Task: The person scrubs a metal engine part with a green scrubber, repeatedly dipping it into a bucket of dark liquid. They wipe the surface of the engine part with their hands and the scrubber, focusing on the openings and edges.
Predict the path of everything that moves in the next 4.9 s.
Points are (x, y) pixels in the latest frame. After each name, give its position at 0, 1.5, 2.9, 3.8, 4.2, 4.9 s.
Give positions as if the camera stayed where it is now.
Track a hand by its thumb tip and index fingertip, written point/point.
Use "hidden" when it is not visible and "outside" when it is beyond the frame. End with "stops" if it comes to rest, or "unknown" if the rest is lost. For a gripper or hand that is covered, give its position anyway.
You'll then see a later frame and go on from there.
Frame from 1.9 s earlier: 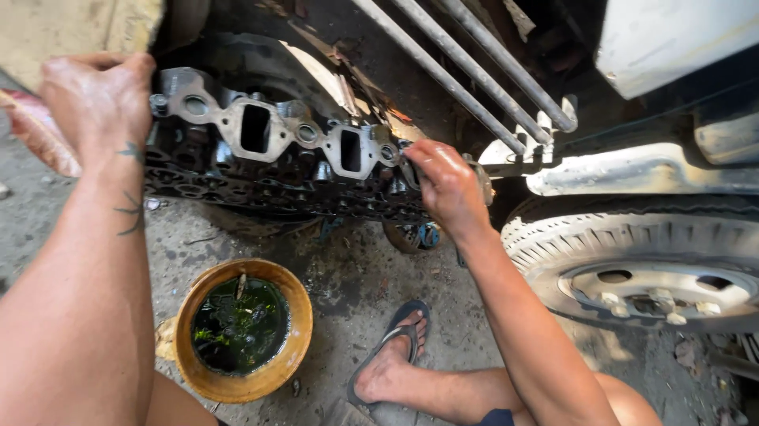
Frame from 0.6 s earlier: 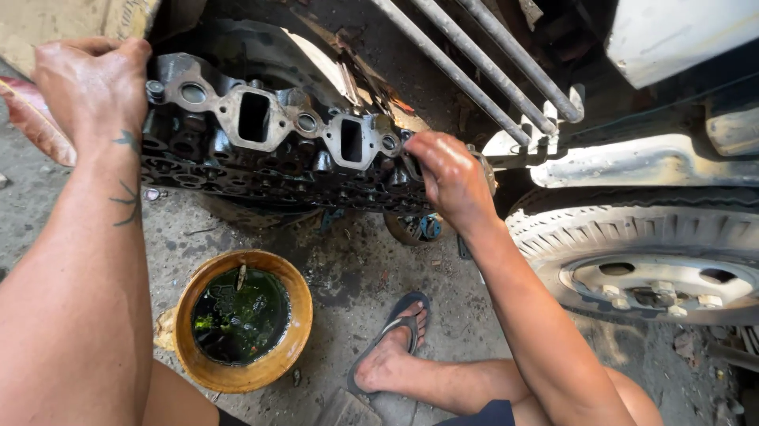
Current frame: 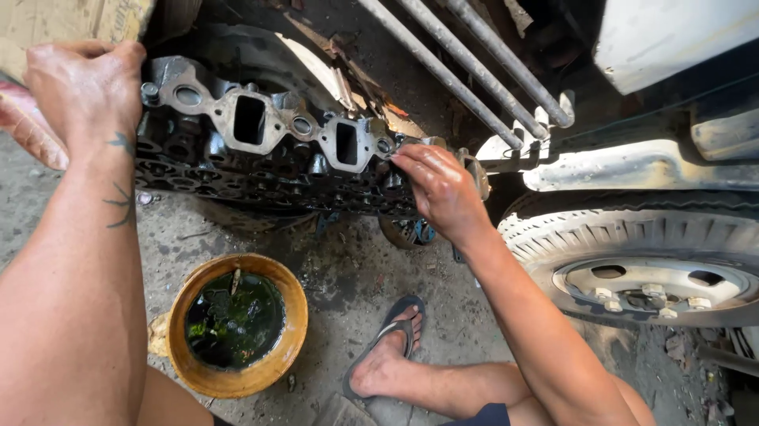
left hand: (128, 54)/(121, 81) (135, 45)/(128, 65) (135, 47)/(129, 63) (132, 46)/(128, 55) (126, 45)/(117, 57) (137, 49)/(131, 64)
right hand: (409, 170)/(390, 161) (408, 182)/(398, 157) (398, 215)/(404, 171) (387, 207)/(401, 155) (386, 217)/(400, 164) (378, 216)/(400, 159)

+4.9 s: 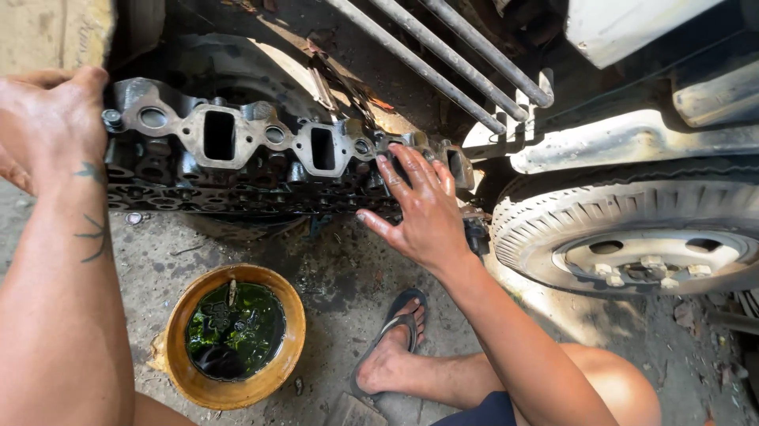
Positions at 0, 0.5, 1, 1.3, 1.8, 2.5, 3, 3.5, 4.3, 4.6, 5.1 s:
left hand: (102, 71)/(98, 87) (100, 68)/(93, 84) (105, 69)/(96, 79) (107, 70)/(100, 87) (96, 62)/(93, 67) (108, 70)/(99, 88) (100, 70)/(86, 79) (101, 62)/(87, 78) (110, 71)/(90, 79) (105, 68)/(94, 84) (100, 78)/(97, 98)
right hand: (360, 218)/(377, 158) (356, 202)/(383, 144) (360, 197)/(384, 141) (359, 201)/(383, 143) (359, 207)/(386, 149) (356, 201)/(384, 142) (359, 205)/(381, 148) (367, 211)/(381, 151) (350, 203)/(370, 138) (353, 209)/(374, 149) (372, 164)/(375, 149)

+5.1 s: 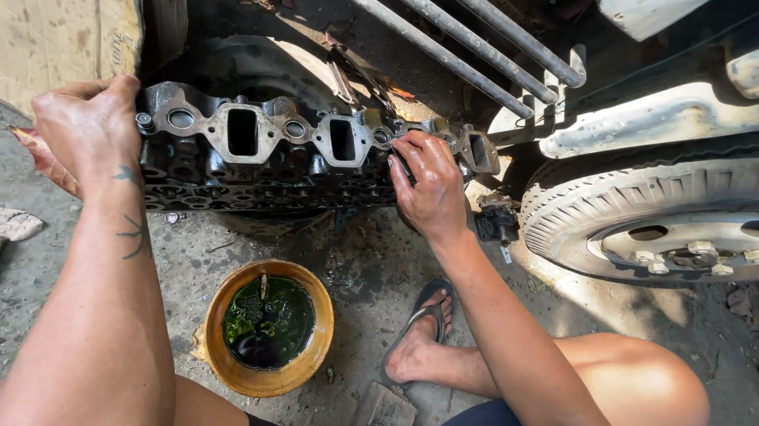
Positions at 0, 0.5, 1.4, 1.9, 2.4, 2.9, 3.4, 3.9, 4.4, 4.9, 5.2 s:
small dark scrubbing pad: (402, 161) (403, 153) (390, 153) (390, 151) (402, 156) (406, 151) (392, 140) (393, 139) (397, 141) (381, 138) (373, 136)
left hand: (128, 86)/(127, 106) (129, 82)/(126, 103) (131, 80)/(122, 112) (134, 81)/(123, 115) (133, 77)/(127, 90) (129, 73)/(119, 81) (135, 86)/(132, 89) (130, 81)/(125, 84) (122, 79)/(122, 88) (123, 83)/(123, 82) (125, 85)/(130, 89)
right hand: (391, 156)/(394, 141) (397, 154)/(392, 140) (394, 158)/(377, 147) (391, 154)/(377, 146) (403, 159)/(390, 146) (412, 158)/(400, 144) (395, 141)/(384, 128) (394, 138)/(383, 126) (397, 146)/(387, 129) (380, 139)/(370, 123) (381, 145)/(361, 125)

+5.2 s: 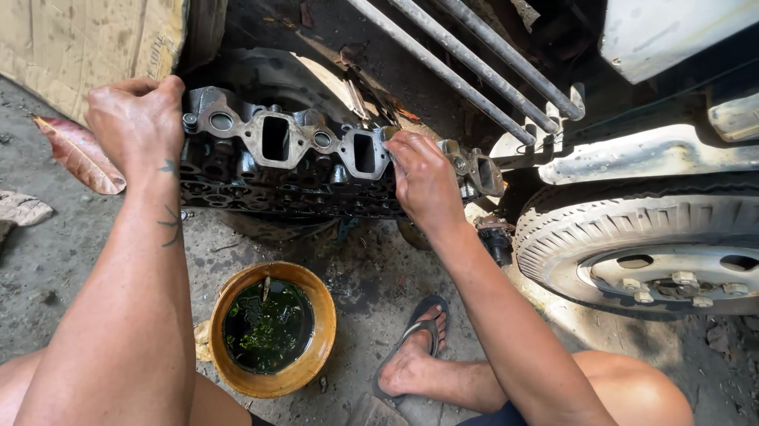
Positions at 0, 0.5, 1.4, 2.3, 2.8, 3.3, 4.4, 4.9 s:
small dark scrubbing pad: (393, 153) (398, 156) (401, 153) (382, 143) (388, 155) (449, 181) hidden hidden
left hand: (169, 88)/(170, 92) (164, 91)/(162, 114) (169, 89)/(164, 111) (168, 90)/(167, 94) (167, 81)/(159, 93) (173, 85)/(162, 102) (169, 77)/(162, 88) (401, 197)/(372, 115)
right hand: (399, 161)/(383, 142) (403, 156)/(387, 143) (406, 156)/(397, 139) (390, 158)/(376, 146) (393, 177)/(378, 158) (453, 192)/(452, 178) (475, 140)/(463, 131) (478, 133)/(463, 126)

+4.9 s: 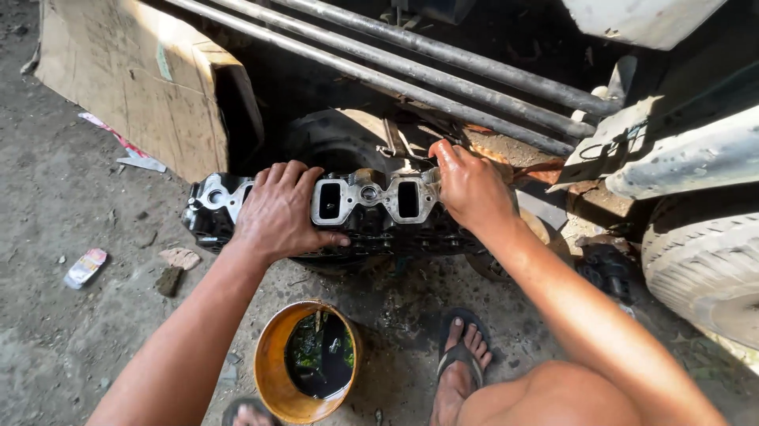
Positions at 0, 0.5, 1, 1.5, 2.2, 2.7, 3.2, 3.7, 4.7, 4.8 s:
small dark scrubbing pad: hidden hidden (407, 198) (394, 201) (391, 204) (392, 201) (391, 199) (385, 203) (386, 182) (386, 194)
left hand: (349, 246)/(319, 172) (329, 250)/(317, 183) (332, 258)/(323, 187) (334, 252)/(323, 186) stops
right hand: (444, 163)/(430, 158) (420, 173)/(407, 166) (412, 200)/(404, 197) (397, 203)/(390, 199) (404, 226)/(390, 222) (420, 216)/(390, 223) (418, 208)/(387, 216) (406, 203)/(378, 213) (398, 207)/(383, 200) (402, 204)/(379, 211)

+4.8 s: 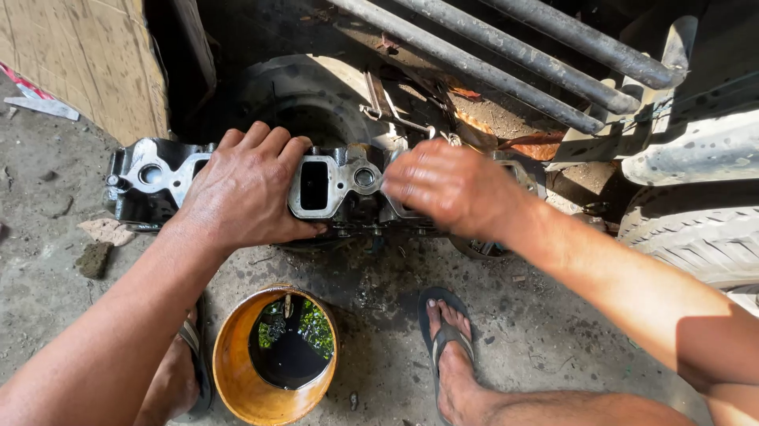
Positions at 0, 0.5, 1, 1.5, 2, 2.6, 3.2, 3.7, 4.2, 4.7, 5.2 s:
small dark scrubbing pad: (391, 168) (389, 172) (396, 170) (398, 171) (398, 176) (395, 186) (411, 179) (406, 161) (413, 188) (432, 201) (422, 198)
right hand: (410, 181)/(383, 189) (401, 201)/(382, 198) (414, 185)/(387, 192) (406, 187)/(394, 188) (411, 196)/(393, 199) (409, 203)/(392, 199) (416, 212)/(398, 208) (441, 182)/(398, 184) (440, 210)/(409, 218) (431, 244)/(417, 220) (429, 235)/(411, 216)

